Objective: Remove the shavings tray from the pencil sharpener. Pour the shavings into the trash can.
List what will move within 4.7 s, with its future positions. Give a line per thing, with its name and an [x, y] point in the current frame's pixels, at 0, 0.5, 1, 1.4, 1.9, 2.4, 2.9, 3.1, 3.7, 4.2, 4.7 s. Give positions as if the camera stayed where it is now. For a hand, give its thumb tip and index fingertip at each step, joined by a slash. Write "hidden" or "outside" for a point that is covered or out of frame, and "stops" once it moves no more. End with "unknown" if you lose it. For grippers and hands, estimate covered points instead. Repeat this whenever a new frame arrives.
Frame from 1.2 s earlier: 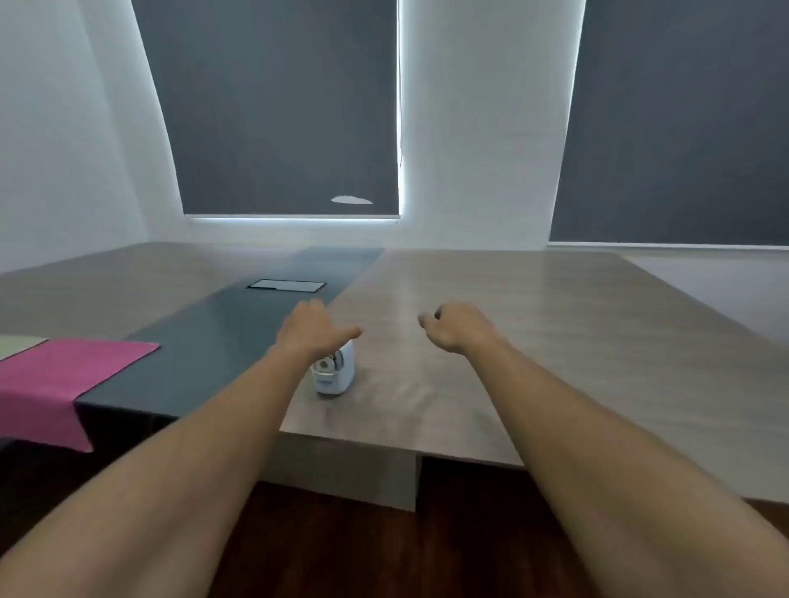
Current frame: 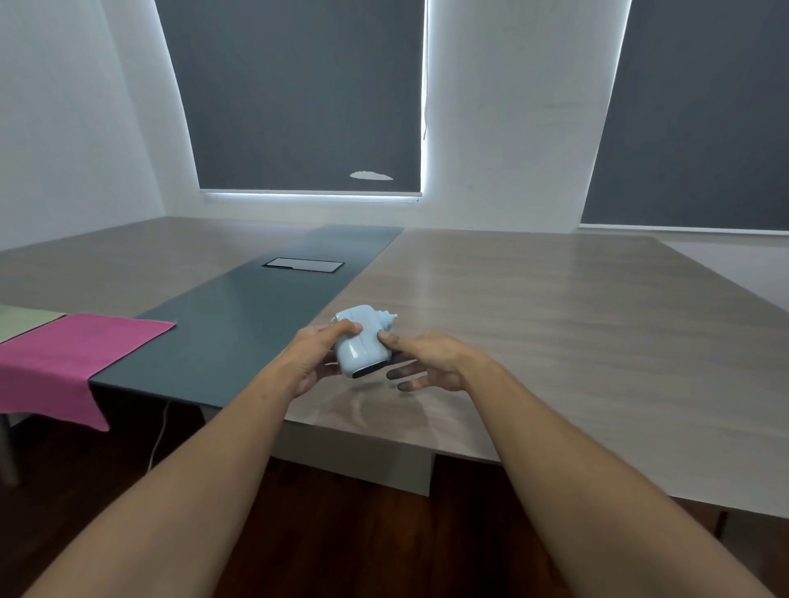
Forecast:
light blue pencil sharpener: [362, 340] [357, 336] [334, 342] [327, 353] [335, 366] stops
small translucent blue shavings tray: hidden [385, 341] [401, 342] [407, 347] [437, 341] [660, 360] outside outside outside outside outside
left hand: [360, 330]/[358, 332] [353, 327]/[352, 328] [346, 337]/[319, 324] [344, 354]/[307, 335] [359, 297]/[322, 286] [568, 321]/[525, 306] outside outside outside outside outside
right hand: [378, 336]/[380, 356] [389, 330]/[384, 348] [414, 329]/[408, 339] [421, 335]/[415, 342] [458, 336]/[459, 330] [703, 363]/[693, 347] outside outside outside outside outside

